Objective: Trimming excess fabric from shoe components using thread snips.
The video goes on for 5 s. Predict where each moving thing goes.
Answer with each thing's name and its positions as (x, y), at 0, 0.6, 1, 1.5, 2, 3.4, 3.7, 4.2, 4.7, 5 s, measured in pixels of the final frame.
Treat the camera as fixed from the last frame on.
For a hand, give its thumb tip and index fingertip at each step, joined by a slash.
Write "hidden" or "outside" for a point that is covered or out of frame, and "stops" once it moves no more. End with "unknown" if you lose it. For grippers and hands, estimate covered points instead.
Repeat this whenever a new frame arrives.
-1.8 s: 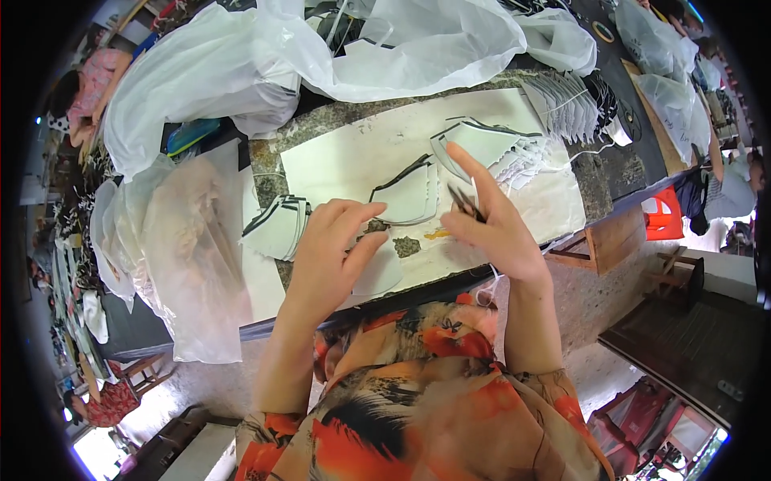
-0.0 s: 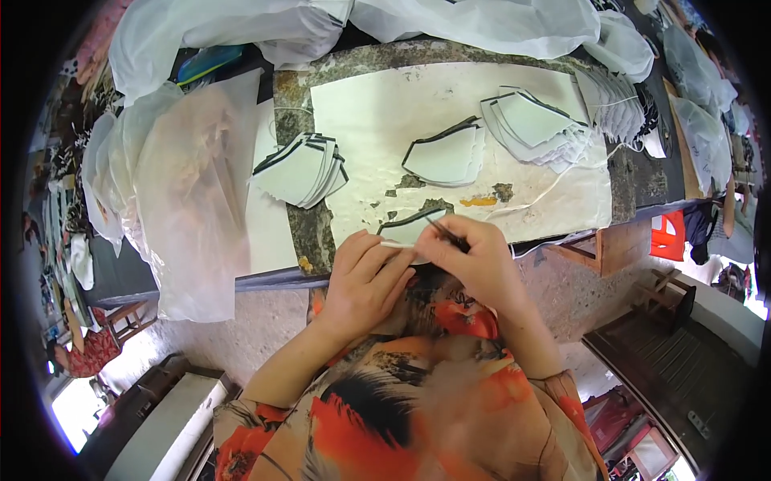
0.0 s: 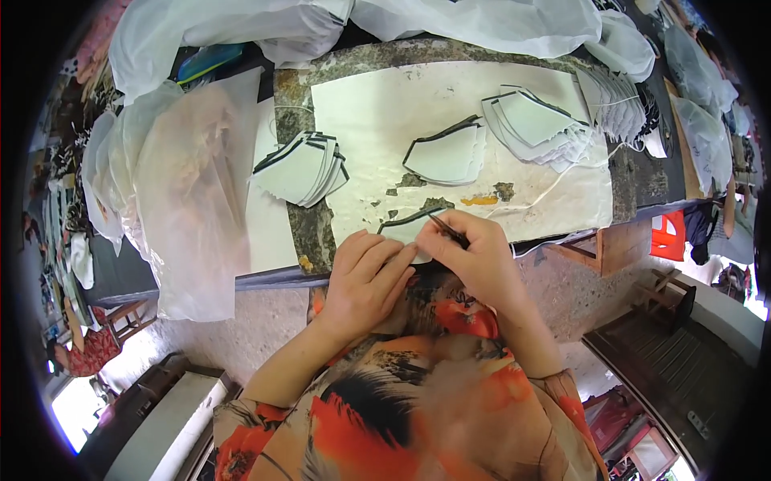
black thread snips: (449, 231) (421, 220) (421, 219) (427, 215) (432, 212) (460, 214) (462, 216) (464, 216) (460, 233) (475, 237)
white shoe piece with black trim: (407, 230) (399, 239) (398, 242) (409, 244) (412, 242) (421, 240) (423, 238) (413, 242) (409, 254) (409, 287)
long thin white tape: (540, 196) (538, 193) (539, 194) (541, 196) (543, 197) (535, 177) (537, 179) (537, 176) (552, 186) (555, 189)
left hand: (406, 273)/(409, 251) (400, 273)/(407, 253) (397, 269)/(405, 249) (403, 271)/(400, 232) (410, 269)/(402, 231) (405, 269)/(426, 226) (406, 267)/(426, 225) (407, 260)/(391, 215) (407, 255)/(389, 243) (389, 273)/(394, 273)
right hand: (423, 238)/(426, 238) (416, 226)/(422, 226) (416, 227)/(424, 226) (425, 223)/(434, 219) (427, 219)/(438, 216) (453, 217)/(462, 216) (454, 219)/(464, 219) (452, 223)/(462, 211) (441, 248)/(446, 239) (447, 264)/(450, 257)

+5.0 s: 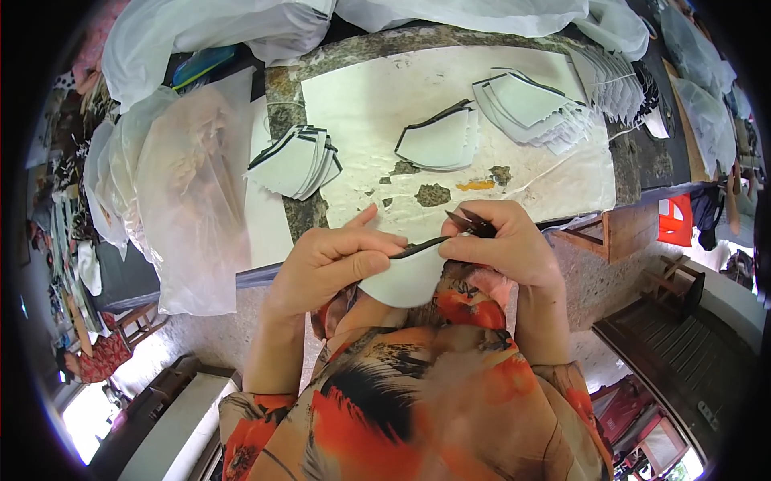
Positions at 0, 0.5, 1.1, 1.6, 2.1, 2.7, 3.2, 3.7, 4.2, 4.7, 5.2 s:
black thread snips: (472, 222) (460, 204) (448, 208) (437, 211) (488, 202) (545, 193) (562, 164) (495, 160) (463, 228) (465, 233) (440, 262)
white shoe piece with black trim: (405, 275) (396, 260) (395, 265) (405, 264) (424, 264) (474, 228) (514, 103) stops
white shoe piece with black trim: (432, 141) (432, 141) (432, 141) (432, 141) (432, 141) (432, 141) (438, 141) (444, 186) (408, 198) stops
long thin white tape: (552, 170) (564, 165) (557, 160) (566, 160) (562, 160) (584, 147) (584, 147) (584, 147) (559, 165) (562, 169) (617, 149)
left hand: (384, 262)/(390, 262) (417, 250)/(415, 242) (412, 244)/(420, 222) (419, 238)/(427, 217) (431, 239)/(434, 222) (440, 238)/(443, 177) (420, 168)/(409, 127) (426, 199)/(409, 175) (424, 243)/(427, 219) (415, 248)/(412, 244) (403, 269)/(406, 242)
right hand: (444, 251)/(447, 244) (451, 223)/(440, 206) (449, 229)/(434, 209) (445, 219)/(437, 209) (447, 205)/(441, 223) (506, 192)/(510, 201) (531, 152)/(532, 136) (471, 164)/(479, 160) (447, 243)/(441, 169) (438, 248)/(435, 220) (404, 275)/(407, 268)

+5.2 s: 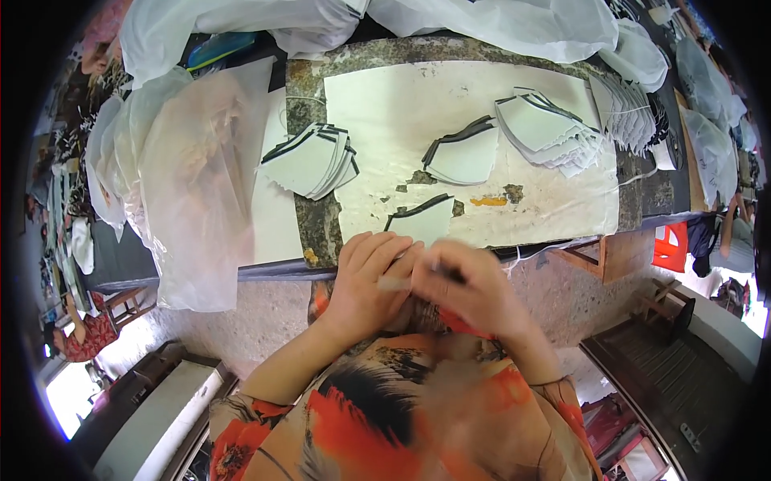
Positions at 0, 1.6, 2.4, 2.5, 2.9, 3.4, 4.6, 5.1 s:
black thread snips: (451, 274) (427, 210) (429, 209) (430, 210) (429, 208) (443, 204) (472, 187) (465, 187)
white shoe piece with black trim: (423, 221) (404, 234) (414, 234) (414, 235) (417, 235) (423, 233) (446, 229) (441, 225)
long thin white tape: (629, 182) (573, 192) (572, 191) (572, 192) (572, 192) (573, 191) (581, 187) (583, 188)
left hand: (409, 277)/(416, 251) (397, 268)/(412, 248) (401, 262)/(404, 228) (401, 258)/(404, 224) (402, 249)/(408, 221) (402, 249)/(410, 219) (410, 251)/(440, 208) (428, 249)/(427, 203)
right hand: (415, 285)/(418, 278) (421, 218)/(430, 215) (427, 213)/(437, 214) (427, 214)/(437, 213) (428, 215)/(438, 213) (438, 208)/(447, 206) (460, 193)/(471, 191) (460, 193)/(472, 194)

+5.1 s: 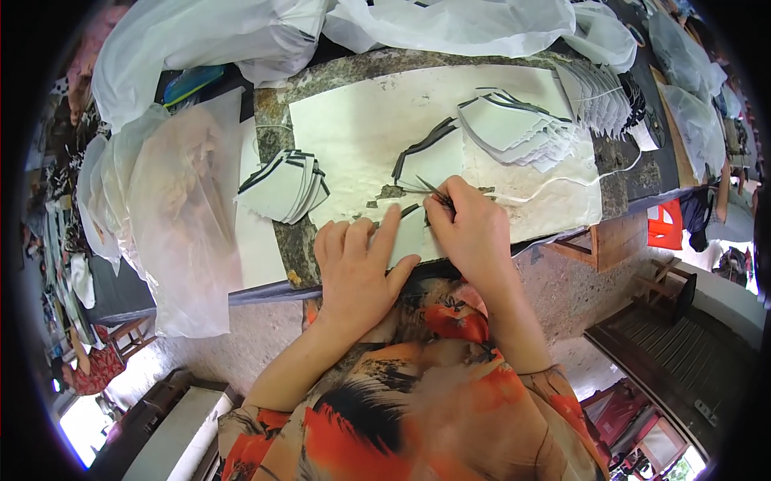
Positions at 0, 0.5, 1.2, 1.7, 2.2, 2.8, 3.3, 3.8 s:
black thread snips: (437, 194) (450, 215) (452, 255) (456, 248) hidden hidden hidden (568, 144)
white shoe piece with black trim: (410, 236) (405, 259) (403, 305) (402, 276) (371, 285) (402, 286) (416, 281) (501, 118)
long thin white tape: (557, 180) (560, 180) (560, 194) (558, 194) (563, 185) (565, 185) (578, 175) (581, 149)
left hand: (407, 259)/(400, 214) (410, 271)/(385, 230) (401, 285)/(390, 283) (404, 279)/(396, 274) (392, 252)/(394, 255) (413, 249)/(417, 240) (426, 255)/(416, 205) (405, 190)/(396, 148)
right hand: (432, 201)/(445, 200) (433, 236)/(442, 216) (430, 281)/(433, 274) (435, 271)/(435, 266) (438, 257)/(431, 240) (437, 230)/(431, 240) (438, 236)/(439, 247) (549, 138)/(546, 134)

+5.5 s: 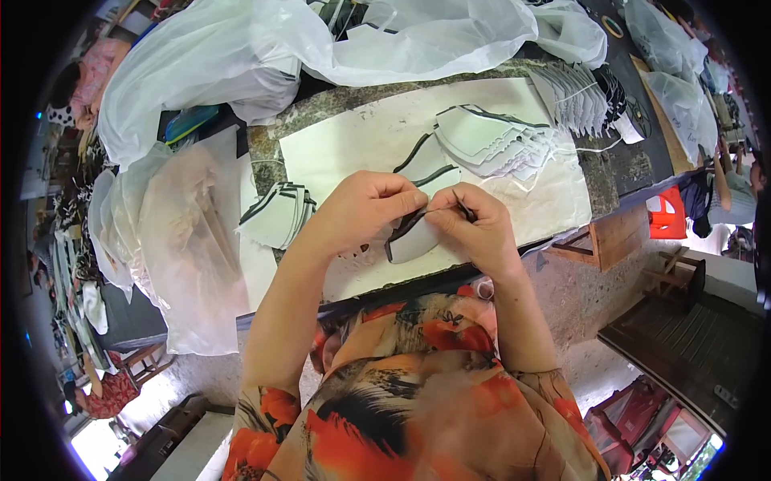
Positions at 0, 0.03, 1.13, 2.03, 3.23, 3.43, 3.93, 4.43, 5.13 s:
black thread snips: (464, 209) (464, 210) (431, 264) (414, 295) (369, 262) (370, 260) (373, 261) (377, 257) (388, 257)
white shoe piece with black trim: (413, 239) (415, 240) (378, 271) (378, 271) (358, 276) (357, 275) (357, 281) stops
long thin white tape: (555, 154) (555, 154) (534, 189) (530, 201) (514, 188) (514, 187) (515, 188) (514, 187) (505, 190)
left hand: (423, 197)/(417, 213) (423, 197)/(418, 212) (390, 249)/(393, 237) (372, 314)/(376, 291) (373, 313)/(380, 294) (373, 314)/(380, 294) (373, 311)/(380, 291) (371, 308)/(377, 291) (354, 282)/(346, 259)
right hand: (429, 216)/(433, 210) (428, 217)/(433, 212) (416, 276)/(419, 205) (381, 309)/(386, 306) (369, 268)/(377, 265) (372, 264)/(381, 262) (376, 264)/(385, 260) (374, 266)/(383, 265) (367, 271)/(375, 264)

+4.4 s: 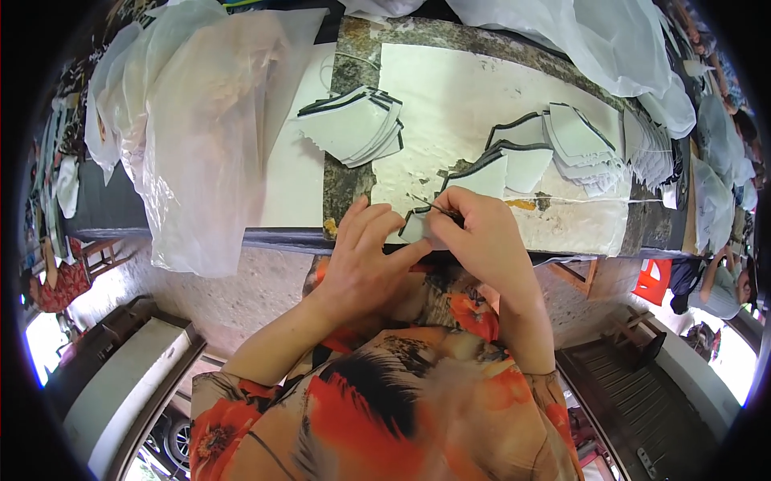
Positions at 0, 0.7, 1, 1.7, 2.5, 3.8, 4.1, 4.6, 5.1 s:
black thread snips: (438, 209) (455, 214) (462, 210) (428, 211) (429, 211) (477, 194) (484, 192) (502, 188) (493, 220)
white shoe piece with black trim: (414, 227) (419, 228) (429, 230) (415, 227) (416, 226) (445, 226) (447, 224) (450, 223) (448, 236)
left hand: (404, 260)/(421, 244) (408, 228)/(412, 200) (403, 248)/(415, 231) (399, 251)/(411, 235) (399, 249)/(411, 234) (419, 238)/(434, 211) (418, 238)/(438, 209) (425, 237)/(423, 196) (417, 249)/(419, 209)
right hand: (436, 218)/(440, 220) (430, 221)/(434, 216) (438, 209)/(442, 208) (422, 215)/(434, 212) (427, 215)/(436, 210) (470, 196)/(478, 189) (471, 194)/(480, 188) (486, 195)/(485, 189) (475, 229)/(482, 218)

